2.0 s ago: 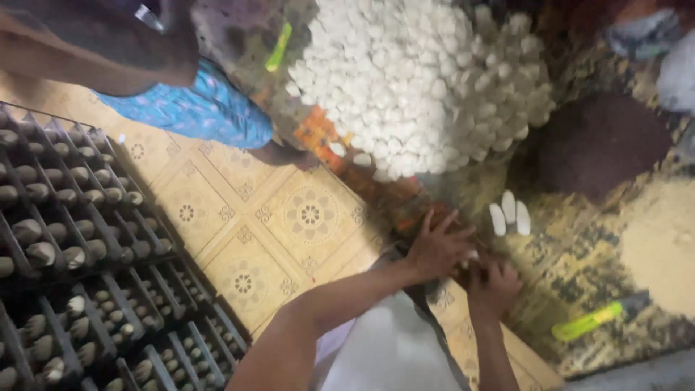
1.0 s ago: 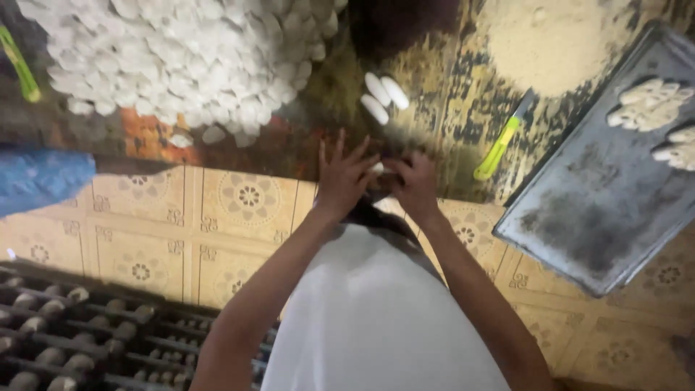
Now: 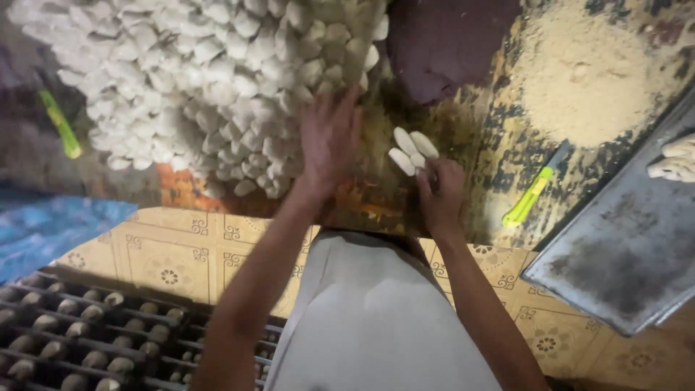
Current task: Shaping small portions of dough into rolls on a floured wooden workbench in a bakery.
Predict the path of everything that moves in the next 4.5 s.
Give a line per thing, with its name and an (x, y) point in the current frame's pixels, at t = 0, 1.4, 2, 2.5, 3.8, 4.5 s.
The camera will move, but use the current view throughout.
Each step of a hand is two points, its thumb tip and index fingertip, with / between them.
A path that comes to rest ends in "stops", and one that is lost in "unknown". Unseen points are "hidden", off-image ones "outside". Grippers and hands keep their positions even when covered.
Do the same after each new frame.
small white dough roll: hidden (414, 205) (410, 201) (410, 203) (412, 215) (400, 181)
left hand: (360, 107)/(360, 87) (413, 213)/(414, 205) (411, 225)/(405, 194) (410, 219)/(412, 198) (412, 229)/(412, 214) (344, 168)/(341, 153)
right hand: (417, 171)/(428, 166) (429, 223)/(428, 208) (414, 210)/(418, 204) (412, 219)/(418, 203) (420, 231)/(424, 217) (417, 210)/(423, 201)

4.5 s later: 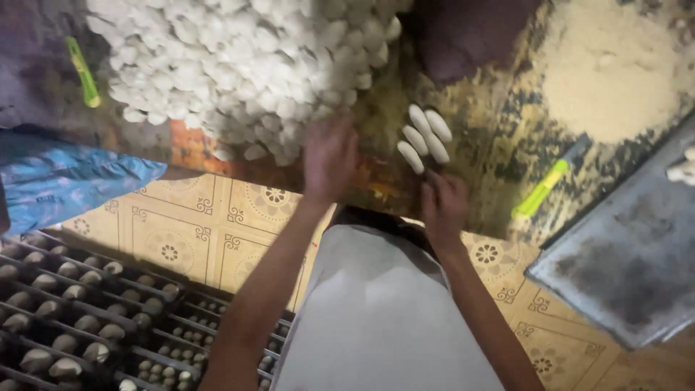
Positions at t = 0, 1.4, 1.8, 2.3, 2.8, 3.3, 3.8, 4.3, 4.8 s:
small white dough roll: hidden (410, 189) (408, 194) (407, 190) (410, 208) (407, 194) (404, 203) (421, 167) hidden
left hand: (356, 132)/(354, 116) (409, 189)/(414, 182) (403, 194)/(410, 182) (406, 195)/(407, 183) (405, 213)/(405, 202) (411, 201)/(410, 186) (404, 205)/(407, 194) (415, 175)/(421, 161) (443, 154)/(454, 122)
right hand: (425, 184)/(432, 176) (419, 208)/(418, 189) (414, 193)/(414, 185) (409, 192)/(416, 187) (409, 214)/(413, 204) (412, 198)/(413, 187) (408, 203)/(408, 193) (425, 170)/(434, 164) (546, 181)/(566, 184)

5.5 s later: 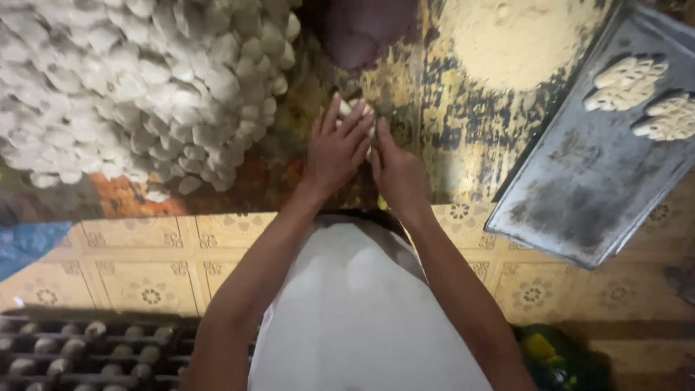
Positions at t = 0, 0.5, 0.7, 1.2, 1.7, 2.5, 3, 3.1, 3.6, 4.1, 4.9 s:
knife with lime-green handle: (382, 185) (383, 203) (372, 199) (372, 204) (370, 214) (352, 194) (358, 209) (349, 196) (365, 208) (474, 148) (474, 148)
cluster of white dough rolls: (356, 123) (356, 123) (356, 123) (356, 123) (356, 123) (356, 123) (356, 123) (356, 123) (356, 123) (364, 132) (487, 5)
left hand: (371, 137)/(374, 113) (372, 144)/(375, 121) (366, 134)/(372, 113) (360, 143)/(363, 118) (357, 146)/(359, 125) (342, 132)/(343, 109) (341, 143)/(343, 121) (339, 136)/(340, 112) (337, 143)/(338, 120) (347, 153)/(370, 94) outside
right hand: (369, 154)/(374, 122) (372, 210)/(376, 171) (358, 168)/(362, 126) (360, 175)/(365, 134) (359, 209)/(361, 175) (333, 159)/(334, 116) (348, 202)/(350, 163) (334, 163)/(335, 122) (362, 212)/(360, 177) (370, 158)/(398, 114) (480, 162)/(522, 135)

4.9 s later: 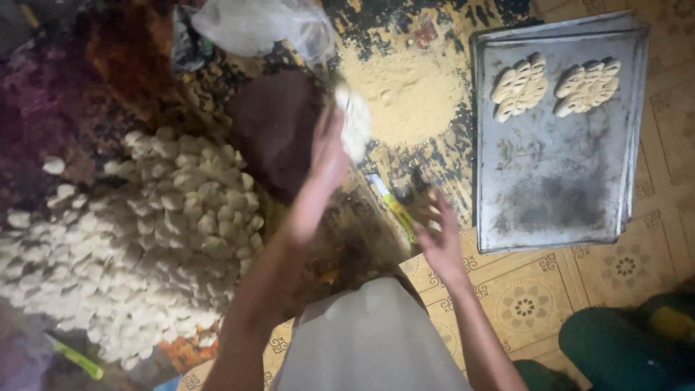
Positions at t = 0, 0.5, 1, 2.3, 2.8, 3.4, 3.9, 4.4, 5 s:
cluster of white dough rolls: (352, 124) (373, 84) (466, 135) (526, 154) stops
small white dough roll: hidden hidden hidden (245, 155) (295, 224) (350, 231) (340, 233) (352, 227) (353, 237)
left hand: (345, 97)/(333, 94) (383, 90)/(393, 67) (467, 120)/(472, 109) (220, 175)/(224, 167) (269, 242)/(274, 243) (338, 249)/(337, 259) (338, 253)/(346, 266) (346, 249)/(345, 238) (354, 273)/(335, 247)
right hand: (412, 224)/(436, 187) (419, 238)/(422, 213) (488, 177)/(507, 149) (380, 200)/(370, 199) (322, 185)/(321, 174) (356, 227)/(362, 216) (350, 273)/(340, 259) (340, 257)/(343, 250) (349, 262)/(352, 257)

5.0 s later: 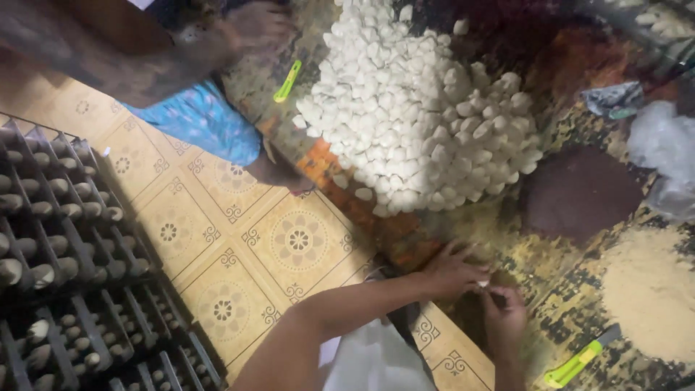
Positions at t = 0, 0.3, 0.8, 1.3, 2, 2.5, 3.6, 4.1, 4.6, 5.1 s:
small white dough roll: (483, 282) (485, 284) (490, 282) (482, 291) (489, 268) (490, 241) stops
left hand: (466, 296)/(493, 269) (472, 285)/(493, 272) (482, 281)/(498, 271) (480, 291)/(491, 287) (461, 228)/(466, 220) (462, 192)/(459, 187) (484, 279)/(480, 281) (471, 289)/(482, 273) (468, 286)/(480, 280) (472, 292)/(482, 279)
right hand: (485, 288)/(490, 289) (485, 287)/(491, 276) (491, 292)/(497, 284) (487, 300)/(492, 288) (496, 274)/(500, 275) (529, 223)/(541, 225) (484, 293)/(482, 286) (477, 286)/(482, 285) (481, 291)/(481, 287) (478, 299)/(480, 283)

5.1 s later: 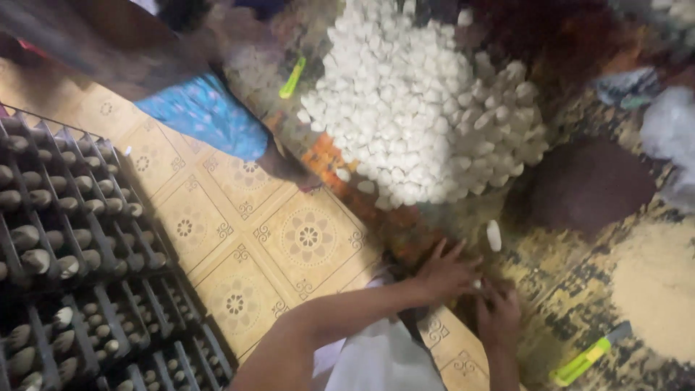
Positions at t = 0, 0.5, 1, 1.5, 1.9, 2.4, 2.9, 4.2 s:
small white dough roll: (477, 283) (480, 287) (472, 279) (505, 243) stops
small white dough roll: hidden hidden hidden hidden hidden (456, 266) (473, 277) (469, 280)
left hand: (474, 284)/(485, 272) (474, 284)/(481, 276) (456, 285)/(473, 262) (474, 191)/(486, 181) (465, 154)/(473, 150) (461, 270)/(455, 260) (473, 278)/(469, 285) (460, 282)/(471, 270)
right hand: (481, 291)/(483, 276) (485, 297)/(487, 283) (480, 284)/(484, 286) (528, 246)/(535, 242) (524, 213)/(532, 220) (531, 251)/(529, 254) (469, 293)/(476, 277) (466, 285)/(472, 277)

